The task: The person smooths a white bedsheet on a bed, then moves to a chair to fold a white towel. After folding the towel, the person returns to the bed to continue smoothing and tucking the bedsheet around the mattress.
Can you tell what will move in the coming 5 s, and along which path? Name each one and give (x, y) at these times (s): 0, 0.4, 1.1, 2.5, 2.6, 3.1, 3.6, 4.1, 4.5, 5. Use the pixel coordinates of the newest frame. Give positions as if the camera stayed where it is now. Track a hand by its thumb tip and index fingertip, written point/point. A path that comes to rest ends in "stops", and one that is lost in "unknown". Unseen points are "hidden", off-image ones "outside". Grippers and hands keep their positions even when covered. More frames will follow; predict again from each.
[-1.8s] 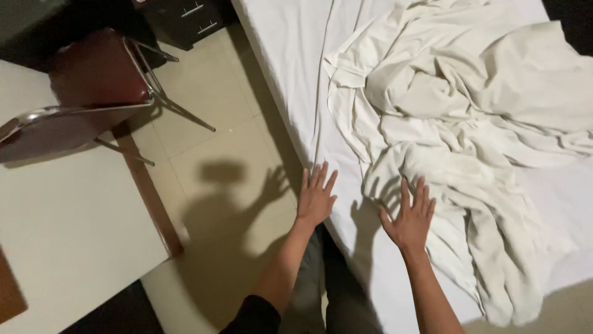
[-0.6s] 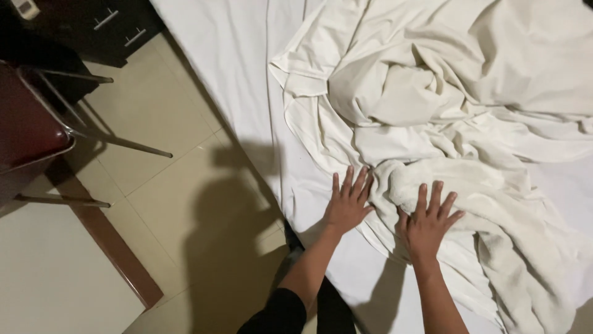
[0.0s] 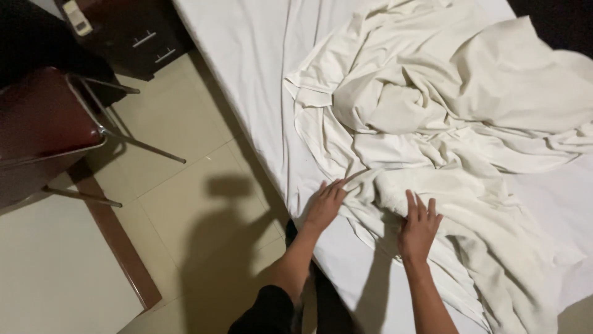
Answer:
white towel: (459, 223) (418, 228) (377, 224) (355, 191) (345, 186) (331, 173) (356, 183) (338, 174) (296, 194) (243, 287)
left hand: (341, 197)/(341, 194) (294, 209)/(295, 200) (266, 232)/(266, 213) (303, 182)/(302, 161) (289, 175)/(287, 153) (276, 169)/(266, 142) (316, 178)/(318, 140) (274, 171)/(285, 144) (224, 201)/(216, 172) (177, 286)/(158, 257)
right hand: (406, 220)/(409, 191) (367, 229)/(366, 202) (319, 238)/(329, 210) (369, 207)/(376, 183) (356, 197)/(361, 172) (334, 197)/(349, 169) (393, 229)/(424, 204) (394, 208)/(409, 180) (360, 199)/(371, 168) (333, 248)/(337, 210)

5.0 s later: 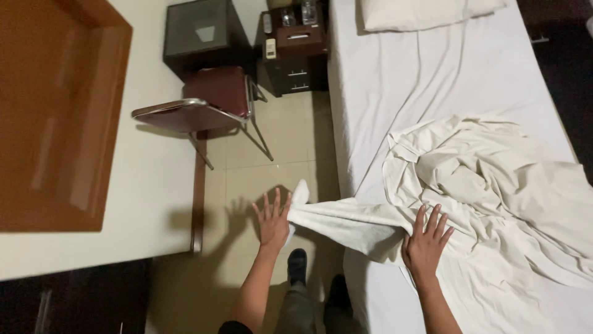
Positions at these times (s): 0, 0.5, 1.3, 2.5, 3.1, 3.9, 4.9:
white towel: (350, 225) (304, 255) (242, 218) (152, 84) (137, 74) (167, 93) (162, 98)
left hand: (285, 220)/(290, 194) (240, 258)/(234, 231) (202, 261)/(184, 237) (133, 149)/(99, 123) (102, 106)/(79, 90) (133, 113)/(119, 112) (134, 119)/(117, 111)
right hand: (406, 233)/(422, 207) (368, 243)/(378, 214) (286, 183)/(281, 150) (169, 20)/outside (157, 27)/(150, 2) (169, 61)/(160, 45) (188, 75)/(182, 59)

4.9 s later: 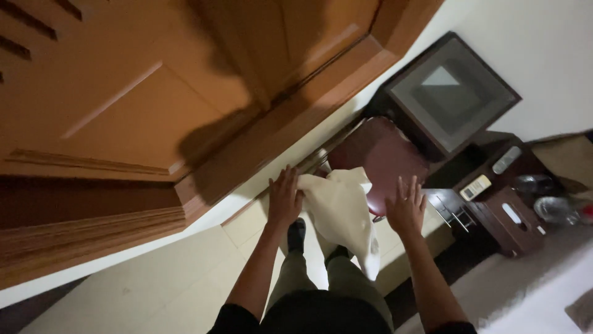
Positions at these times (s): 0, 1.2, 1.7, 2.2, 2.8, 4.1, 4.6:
white towel: (343, 212) (344, 218) (323, 213) (332, 209) (348, 218) (376, 245) outside
left hand: (300, 192)/(296, 168) (323, 220)/(322, 189) (363, 239)/(339, 199) (360, 232)/(360, 206) (351, 240)/(349, 214) (283, 244)/(260, 223) (251, 302)/(227, 284)
right hand: (385, 197)/(401, 176) (388, 270)/(404, 240) (361, 229)/(366, 196) (372, 238)/(379, 202) (391, 238)/(393, 200) (460, 260)/(506, 225) outside

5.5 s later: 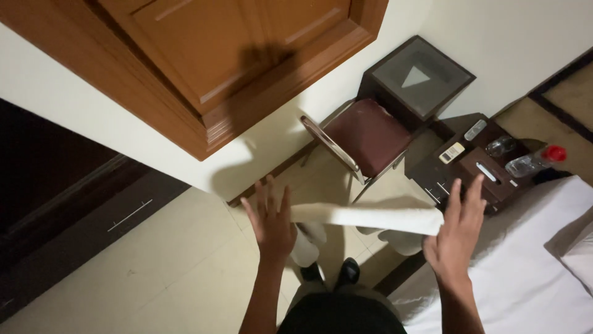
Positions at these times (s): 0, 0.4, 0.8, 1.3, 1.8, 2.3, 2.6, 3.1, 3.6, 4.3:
white towel: (366, 221) (371, 205) (373, 169) (378, 107) (335, 111) (327, 117) (327, 131) (329, 128) (335, 122) (335, 125)
left hand: (287, 213)/(287, 185) (298, 195)/(295, 164) (298, 168)/(303, 139) (316, 124)/(315, 94) (293, 109)/(292, 92) (287, 121)/(284, 109) (295, 123)/(293, 120) (296, 116)/(295, 112) (320, 123)/(310, 99) (311, 145)/(310, 123)
right hand: (434, 219)/(459, 179) (444, 203)/(466, 155) (443, 164)/(462, 120) (441, 56)/(449, 18) (379, 53)/(374, 35) (348, 77)/(345, 54) (347, 92)/(343, 70) (348, 117)/(354, 101) (353, 155)/(368, 125) (358, 179)/(376, 148)

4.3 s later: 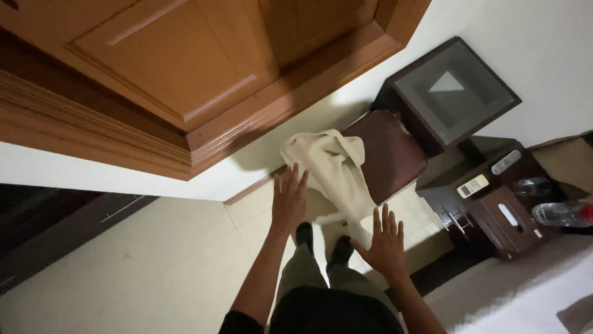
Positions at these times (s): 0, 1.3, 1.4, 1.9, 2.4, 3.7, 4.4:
white towel: (334, 174) (343, 183) (341, 180) (337, 188) (338, 188) (332, 187) (329, 182)
left hand: (302, 194)/(304, 171) (279, 146)/(282, 135) (275, 137)/(280, 127) (293, 156)/(297, 142) (300, 150)/(307, 139) (294, 148)/(308, 127) (288, 191)/(285, 165)
right hand: (352, 241)/(378, 208) (410, 206)/(416, 174) (411, 201)/(419, 167) (382, 227)/(390, 199) (363, 233)/(378, 206) (348, 212)/(371, 180) (370, 208)/(388, 181)

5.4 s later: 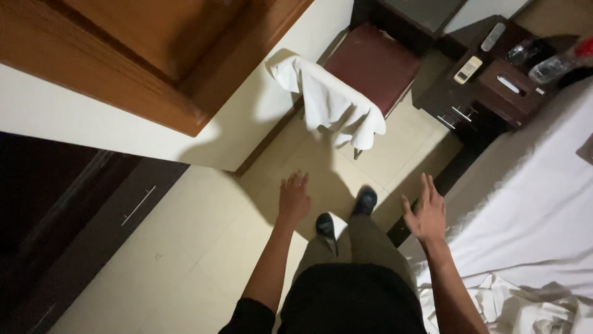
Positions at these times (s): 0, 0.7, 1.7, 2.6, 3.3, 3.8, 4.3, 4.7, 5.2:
crumpled off-white bedsheet: (519, 308) (519, 308) (519, 308) (519, 308) outside outside (491, 320) stops
left hand: (308, 194)/(306, 173) (364, 209)/(368, 183) (447, 228)/(471, 213) (467, 296)/(496, 299) (509, 316)/outside (567, 271)/(584, 297) (511, 250)/(539, 250) (427, 305)/(454, 294) (441, 306)/(476, 300)
right hand: (403, 197)/(426, 173) (450, 249)/(481, 237) (487, 273)/(522, 283) outside outside outside outside outside outside

